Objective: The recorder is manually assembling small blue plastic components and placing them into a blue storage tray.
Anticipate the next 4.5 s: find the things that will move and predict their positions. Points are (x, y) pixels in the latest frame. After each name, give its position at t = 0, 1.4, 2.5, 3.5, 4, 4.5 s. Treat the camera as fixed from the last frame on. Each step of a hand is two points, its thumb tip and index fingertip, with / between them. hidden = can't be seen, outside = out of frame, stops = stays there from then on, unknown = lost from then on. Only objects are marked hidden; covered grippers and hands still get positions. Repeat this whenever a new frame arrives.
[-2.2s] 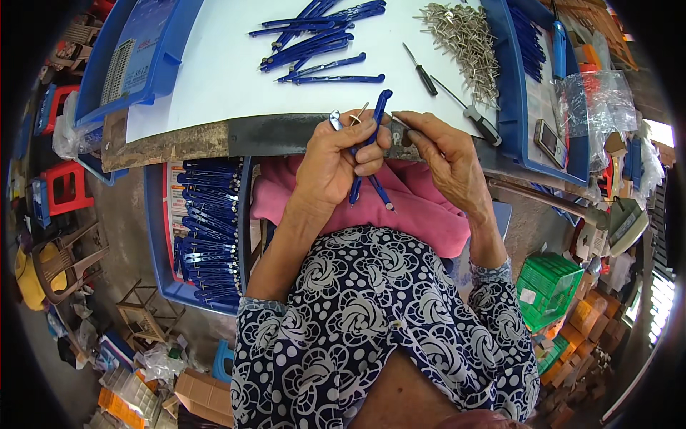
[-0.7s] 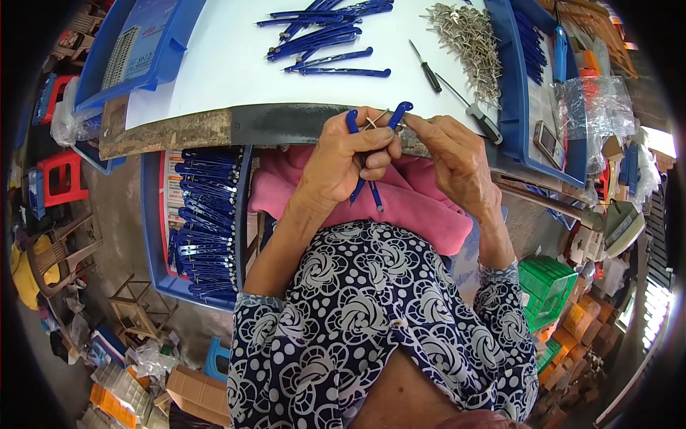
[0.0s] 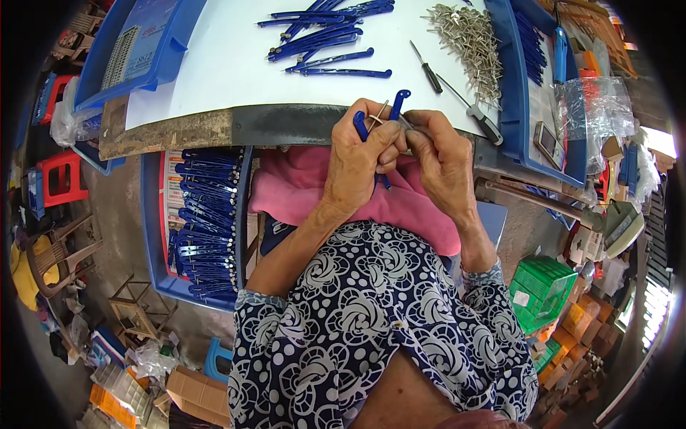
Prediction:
blue plastic compass leg: (390, 127) (388, 127) (384, 126) (377, 151) (379, 149) (376, 144)
small thin metal tool: (407, 124) (401, 126) (396, 125) (400, 128) (406, 122) (445, 111)
left hand: (395, 124)/(393, 117) (393, 121)/(390, 122) (391, 111)/(381, 129) (390, 127)/(388, 120) (389, 123)/(389, 121) (380, 115)/(392, 118)
right hand: (416, 134)/(409, 117) (416, 131)/(407, 120) (416, 139)/(401, 125) (415, 134)/(407, 122) (424, 140)/(413, 123) (448, 113)/(445, 103)

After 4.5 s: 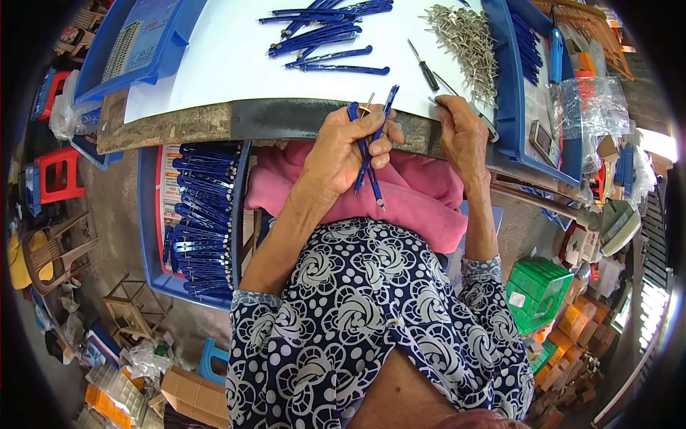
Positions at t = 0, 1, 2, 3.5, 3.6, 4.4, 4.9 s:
blue plastic compass leg with metal spindle: (368, 157) (379, 157) (386, 142) (370, 142) (369, 142) (375, 137) (371, 130)
blue plastic compass leg: (374, 138) (392, 144) (411, 143) (406, 142) (405, 142) (415, 152) (416, 151)
left hand: (378, 110)/(390, 113) (397, 114)/(396, 115) (411, 137)/(405, 130) (398, 141)/(401, 133) (395, 143)/(397, 136) (403, 135)/(404, 132) (405, 133)/(410, 129)
right hand: (445, 110)/(442, 101) (416, 115)/(401, 109) (426, 119)/(410, 115) (409, 131)/(407, 127) (408, 136)/(407, 132) (418, 137)/(412, 120) (418, 136)/(411, 114)

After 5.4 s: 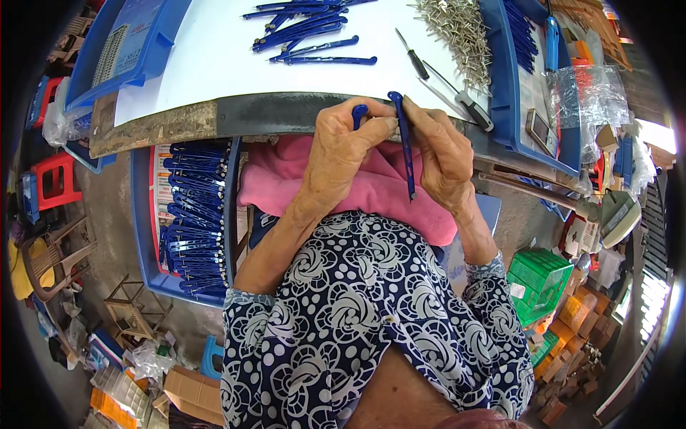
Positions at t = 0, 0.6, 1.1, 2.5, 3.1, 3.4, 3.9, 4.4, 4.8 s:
blue plastic compass leg with metal spindle: (357, 119) (375, 116) (392, 122) (367, 70) (392, 82) (400, 85) (370, 94) (387, 77) (368, 66)
blue plastic compass leg: (406, 145) (427, 161) (448, 118) (410, 97) (448, 68) (417, 58) (409, 60) (421, 72) (413, 90)
left hand: (392, 121)/(395, 119) (410, 124)/(410, 128) (403, 126)/(400, 123) (396, 75)/(392, 72) (402, 83)/(399, 79) (416, 87)/(416, 81) (410, 89)/(420, 79) (406, 80)/(410, 71) (409, 70)/(410, 70)
right hand: (417, 132)/(407, 103) (426, 131)/(420, 107) (421, 129)/(411, 116) (416, 89)/(411, 62) (422, 79)/(417, 78) (421, 57)/(421, 88) (424, 53)/(412, 86) (434, 64)/(421, 78) (425, 75)/(425, 56)

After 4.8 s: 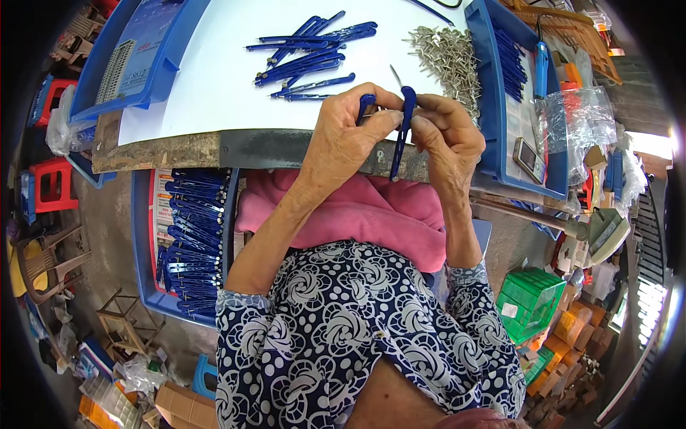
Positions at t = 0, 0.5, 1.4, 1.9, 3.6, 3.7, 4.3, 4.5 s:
blue plastic compass leg with metal spindle: (362, 110) (352, 140) (348, 117) (353, 125) (373, 98) (373, 98) (381, 102) (352, 119)
blue plastic compass leg: (403, 132) (405, 144) (419, 91) (408, 102) (402, 111) (407, 112) (414, 133) (423, 138)
left hand: (399, 116)/(401, 114) (391, 114)/(395, 118) (395, 126)/(394, 120) (393, 130)/(392, 125) (394, 98)/(384, 98) (395, 98)/(386, 98) (397, 106)/(392, 106) (395, 105)/(391, 104)
right hand: (414, 118)/(415, 98) (413, 133)/(409, 98) (418, 102)/(408, 127) (422, 112)/(414, 79) (405, 106)/(388, 111) (407, 107)/(390, 113) (422, 122)/(390, 126) (449, 118)/(417, 106)

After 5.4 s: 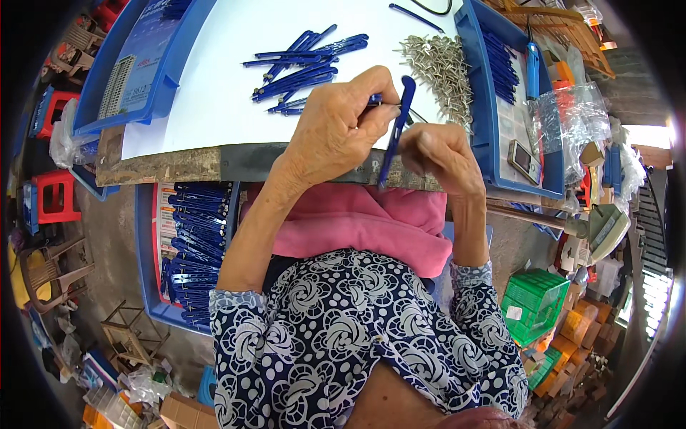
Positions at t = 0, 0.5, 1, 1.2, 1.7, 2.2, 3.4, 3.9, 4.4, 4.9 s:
blue plastic compass leg with metal spindle: (367, 103) (393, 118) (390, 111) (383, 109) (373, 106) (353, 126) (380, 139) (372, 124) (385, 155) (370, 158)
blue plastic compass leg: (397, 131) (440, 93) (442, 93) (425, 113) (420, 114) (383, 120) (403, 142) (423, 136) (435, 169) (408, 146)
left hand: (393, 112)/(384, 108) (408, 125)/(403, 119) (407, 121)/(402, 109) (404, 126)/(401, 115) (408, 125)/(401, 115) (359, 106)/(355, 98) (404, 125)/(406, 99) (398, 132)/(400, 124) (411, 141)/(417, 137) (372, 130)/(383, 126)
right hand: (420, 130)/(397, 148) (486, 121)/(414, 105) (505, 151)/(414, 114) (451, 121)/(396, 114) (421, 124)/(394, 120) (385, 150)/(382, 139) (405, 146)/(388, 149) (461, 155)/(416, 147) (472, 177)/(405, 172) (407, 156)/(405, 140)

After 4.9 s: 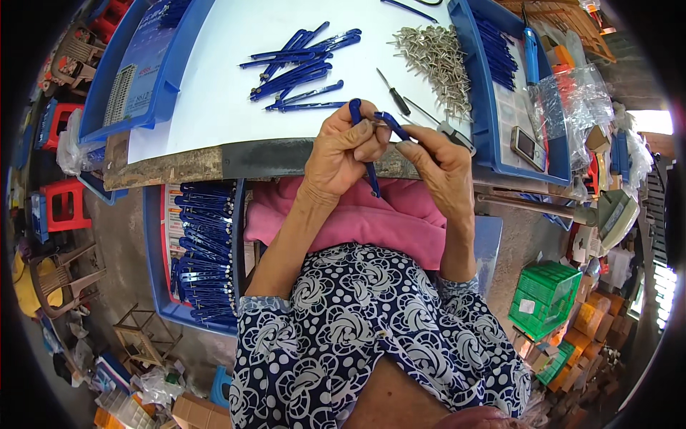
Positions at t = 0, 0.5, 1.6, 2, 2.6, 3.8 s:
blue plastic compass leg with metal spindle: (364, 148) (364, 147) (332, 127) (313, 144) (303, 141) (263, 154)
blue plastic compass leg: (404, 135) (395, 137) (364, 140) (334, 165) (317, 164) (272, 174)
left hand: (365, 120)/(376, 115) (364, 120)/(375, 112) (351, 158)/(338, 152) (324, 180)/(312, 171) (296, 172)/(292, 163) (244, 184)/(240, 173)
right hand: (403, 145)/(401, 129) (394, 143)/(398, 148) (357, 149)/(353, 164) (340, 170)/(339, 178) (338, 171)/(328, 125) (299, 177)/(288, 143)

